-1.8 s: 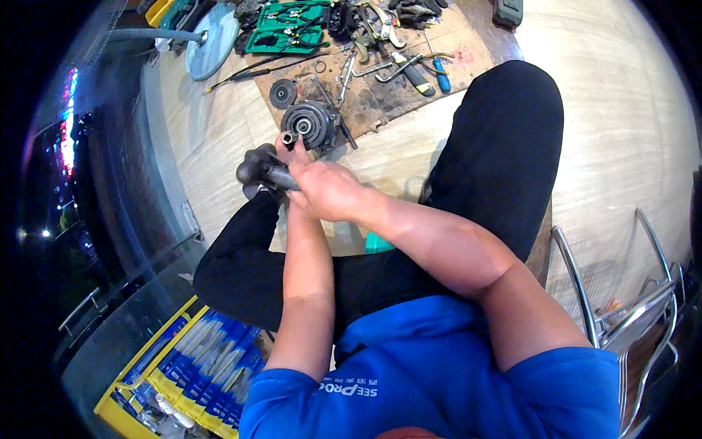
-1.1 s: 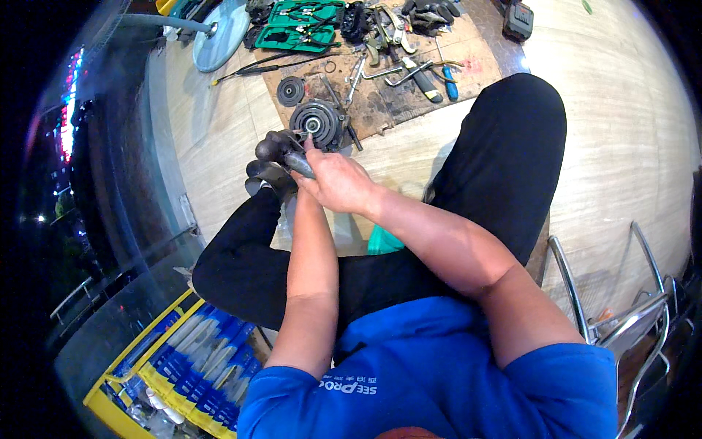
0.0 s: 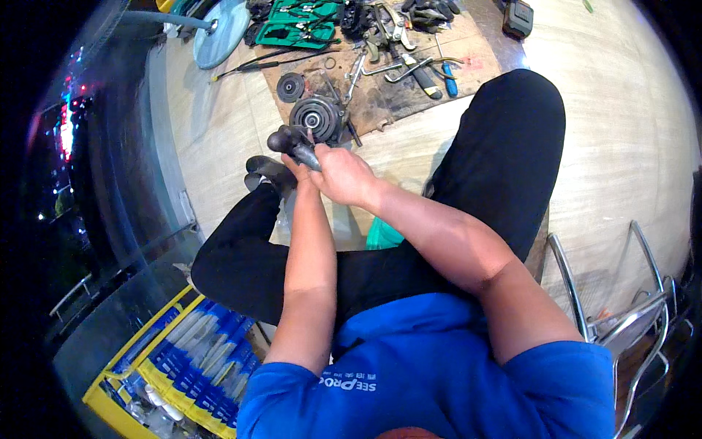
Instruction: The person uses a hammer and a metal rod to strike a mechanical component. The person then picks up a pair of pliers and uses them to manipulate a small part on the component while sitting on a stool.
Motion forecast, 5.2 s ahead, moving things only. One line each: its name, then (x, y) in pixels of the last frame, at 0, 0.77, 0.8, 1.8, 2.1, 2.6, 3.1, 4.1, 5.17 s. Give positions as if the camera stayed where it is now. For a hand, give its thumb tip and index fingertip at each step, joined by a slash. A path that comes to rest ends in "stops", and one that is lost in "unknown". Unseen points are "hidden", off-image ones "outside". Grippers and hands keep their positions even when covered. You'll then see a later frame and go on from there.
ball-peen hammer with metal handle: (302, 151) (295, 159) (289, 161) (300, 150) stops
left hand: (306, 132)/(305, 130) (314, 130)/(308, 126) (314, 130)/(307, 126) (305, 133)/(303, 127) (294, 136)/(294, 130) (287, 135)/(290, 128) (299, 136)/(301, 126) (287, 140)/(297, 131) (282, 149)/(297, 132)

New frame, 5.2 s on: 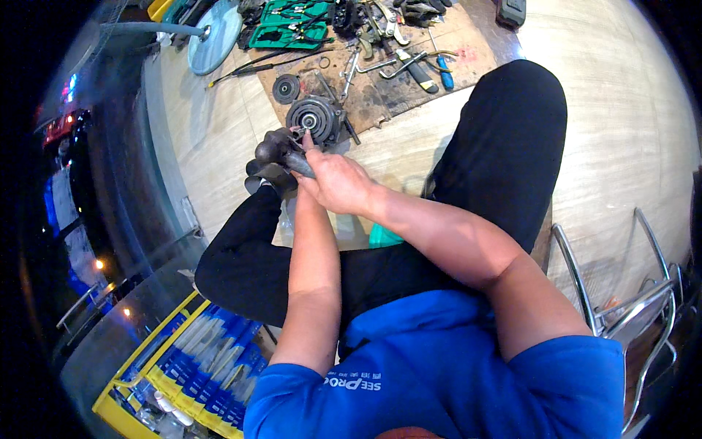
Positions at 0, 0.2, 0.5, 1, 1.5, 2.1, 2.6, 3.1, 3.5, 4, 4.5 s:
ball-peen hammer with metal handle: (293, 159) (297, 157) (299, 156) (297, 155) (289, 163) (299, 145) (294, 141) (298, 136) (296, 140) (287, 138) (289, 138)
short hollow metal rod (socket): (296, 133) (295, 132) (292, 130) (288, 126) (283, 122) hidden hidden hidden hidden hidden hidden
left hand: (278, 155)/(292, 136) (279, 149)/(293, 132) (281, 147)/(295, 132) (296, 131)/(301, 129) (300, 117)/(286, 112) (304, 101)/(294, 98) (302, 102)/(292, 99) (308, 103)/(299, 99) (307, 106)/(298, 101) (302, 114)/(296, 108) (309, 129)/(304, 120)
right hand: (305, 182)/(313, 145) (304, 179)/(314, 147) (309, 176)/(319, 154) (308, 174)/(319, 157) (302, 185)/(313, 169) (312, 168)/(321, 153) (305, 163)/(317, 148) (306, 160)/(317, 138) (304, 161)/(317, 139) (296, 160)/(312, 121) (296, 161)/(307, 138)

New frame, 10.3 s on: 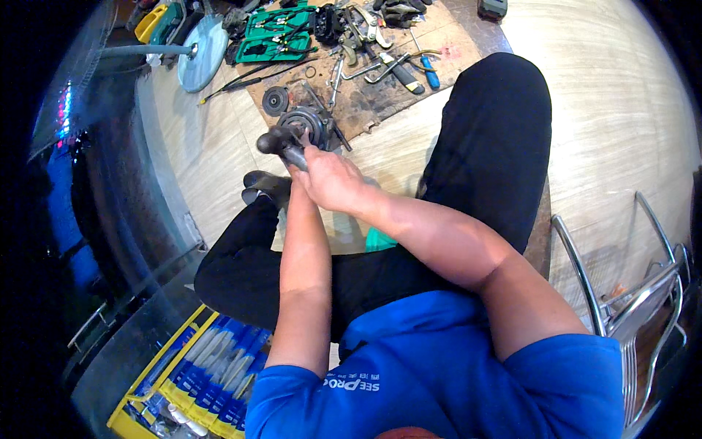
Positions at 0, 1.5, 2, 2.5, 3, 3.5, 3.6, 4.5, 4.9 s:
ball-peen hammer with metal handle: (292, 154) (291, 149) (324, 101) (306, 118) (289, 150) (287, 164) (274, 175) (280, 170) (282, 164)
left hand: (301, 130)/(304, 119) (291, 125)/(290, 120) (275, 145)/(271, 143) (288, 144)/(282, 141) (293, 147)/(292, 144) (291, 147)/(302, 143) (266, 163)/(277, 156) (269, 163)/(290, 147) (272, 158)/(287, 144)
right hand: (297, 176)/(309, 138) (297, 171)/(311, 158) (316, 117)/(331, 113) (304, 137)/(321, 130) (297, 169)/(309, 156) (298, 183)/(309, 168) (283, 195)/(293, 179) (288, 187)/(300, 171) (294, 182)/(304, 168)

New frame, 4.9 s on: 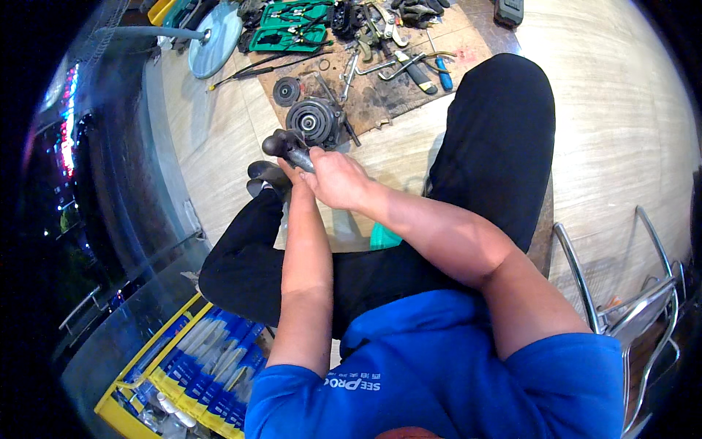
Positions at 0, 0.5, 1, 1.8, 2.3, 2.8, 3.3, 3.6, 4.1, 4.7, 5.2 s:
ball-peen hammer with metal handle: (296, 155) (317, 156) (314, 153) (320, 148) (319, 152) (315, 151) (296, 162) (293, 166) (297, 163) (300, 162) (293, 167)
left hand: (281, 149)/(298, 137) (313, 142)/(308, 131) (309, 140)/(303, 128) (311, 140)/(306, 129) (307, 135)/(311, 129) (295, 143)/(304, 132) (291, 151)/(302, 139) (284, 160)/(294, 142) (283, 150)/(294, 135) stops

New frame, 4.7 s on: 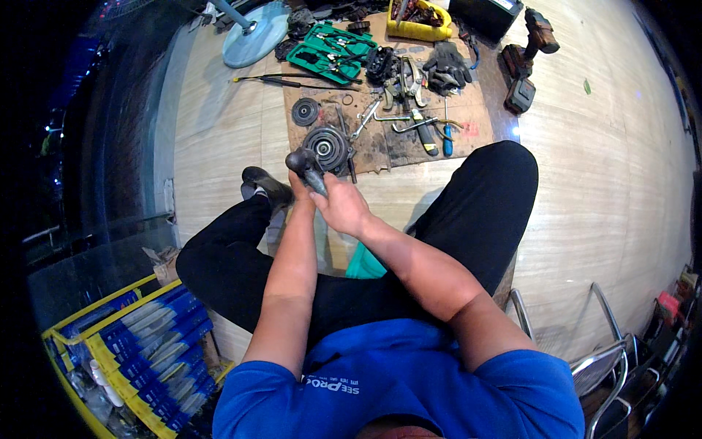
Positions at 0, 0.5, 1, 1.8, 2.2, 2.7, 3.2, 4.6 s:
ball-peen hammer with metal handle: (313, 177) (305, 179) (390, 127) (390, 129) (349, 141) (318, 147) (317, 153) (302, 190)
short hollow metal rod (socket): hidden hidden (284, 154) (308, 141) hidden hidden hidden (313, 155)
left hand: (293, 162)/(306, 153) (290, 166)/(302, 150) (291, 148)/(291, 148) (320, 141)/(314, 135) (305, 146)/(300, 139) (307, 140)/(309, 137) (313, 135)/(310, 135) (325, 158)/(318, 148)
right hand: (316, 194)/(326, 186) (314, 191)/(327, 187) (377, 132)/(382, 143) (375, 137)/(381, 146) (327, 165)/(339, 159) (318, 167)/(331, 161) (317, 174)/(329, 166) (312, 213)/(321, 192)

